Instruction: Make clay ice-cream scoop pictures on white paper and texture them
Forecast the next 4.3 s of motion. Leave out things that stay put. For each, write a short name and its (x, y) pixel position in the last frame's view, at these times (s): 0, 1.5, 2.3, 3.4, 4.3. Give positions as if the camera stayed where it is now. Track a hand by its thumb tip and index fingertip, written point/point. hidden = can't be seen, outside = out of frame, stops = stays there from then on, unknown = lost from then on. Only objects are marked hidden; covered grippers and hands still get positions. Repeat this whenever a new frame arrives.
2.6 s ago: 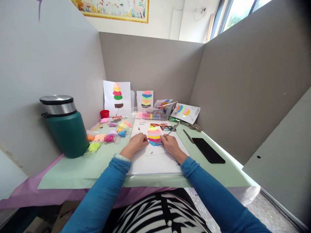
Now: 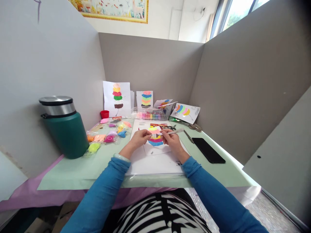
metal fork: (169, 133) (143, 129) stops
right hand: (163, 132)/(161, 134) (168, 140)/(169, 140) stops

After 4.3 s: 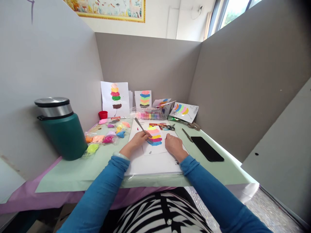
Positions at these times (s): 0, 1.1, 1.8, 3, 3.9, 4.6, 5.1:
metal fork: (143, 130) (143, 130) (144, 130) (141, 129) (163, 139) (168, 131) (171, 130)
left hand: (149, 135)/(152, 137) (148, 135)/(151, 137) (149, 136)/(152, 137) (146, 135)/(149, 138) (154, 138)/(154, 141) (152, 135)/(149, 143) (148, 134)/(147, 138)
right hand: (167, 139)/(168, 139) (167, 139)/(168, 139) (167, 139)/(168, 139) (167, 139)/(168, 139) (157, 137)/(156, 140) (159, 132)/(157, 133) (163, 130)/(160, 135)

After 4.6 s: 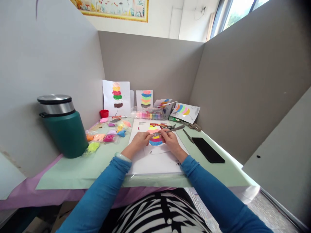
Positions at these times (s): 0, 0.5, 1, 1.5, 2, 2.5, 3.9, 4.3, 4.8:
metal fork: (169, 131) (172, 131) (168, 131) (163, 132) (163, 133) (162, 133) (162, 134) (165, 133) (171, 131)
left hand: (153, 135)/(150, 143) (149, 134)/(148, 138) (152, 149)/(147, 138) stops
right hand: (160, 132)/(158, 133) (164, 130)/(161, 135) (162, 133)/(161, 138) (158, 135)/(158, 137) (158, 135)/(158, 137) (157, 136)/(158, 138) (156, 138)/(157, 140) (157, 137)/(158, 139) (163, 134)/(162, 140)

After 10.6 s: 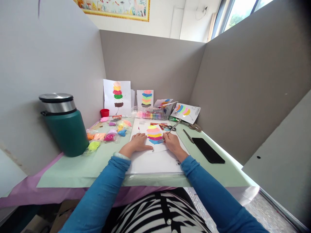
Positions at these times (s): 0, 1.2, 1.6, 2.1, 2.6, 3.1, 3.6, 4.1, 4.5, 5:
metal fork: (171, 131) (176, 128) (169, 127) (164, 128) (166, 126) (164, 127) (162, 128) (163, 128) (164, 126) (161, 128)
right hand: (165, 133)/(163, 138) (165, 132)/(165, 131) (165, 133)/(165, 135) (161, 134)/(161, 136) (162, 132)/(162, 134) (161, 132)/(161, 134) (159, 135)/(160, 138) (159, 134)/(160, 137) (161, 131)/(161, 134) (158, 134)/(159, 137)

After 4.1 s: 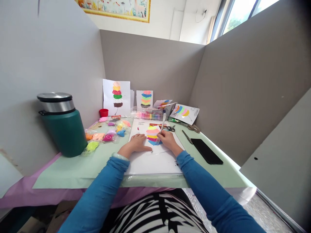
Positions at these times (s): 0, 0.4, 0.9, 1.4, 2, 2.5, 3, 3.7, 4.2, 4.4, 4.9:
metal fork: (162, 128) (163, 127) (160, 128) (162, 128) (162, 125) (142, 125) (141, 128) (144, 130) (143, 128) (141, 128) (145, 131)
left hand: (152, 150)/(147, 138) (152, 150)/(147, 138) (152, 150)/(147, 138) (151, 149)/(147, 138) (152, 141)/(151, 133) (149, 135)/(150, 135) (148, 137)/(148, 141) (149, 141)/(147, 144) (145, 139)/(146, 142) (144, 138)/(144, 141) (148, 140)/(148, 143)
right hand: (158, 135)/(159, 137) (160, 132)/(160, 135) (157, 134)/(158, 138) (158, 134)/(158, 137) (156, 131)/(155, 132) (164, 128)/(161, 128) (166, 140)/(163, 139) stops

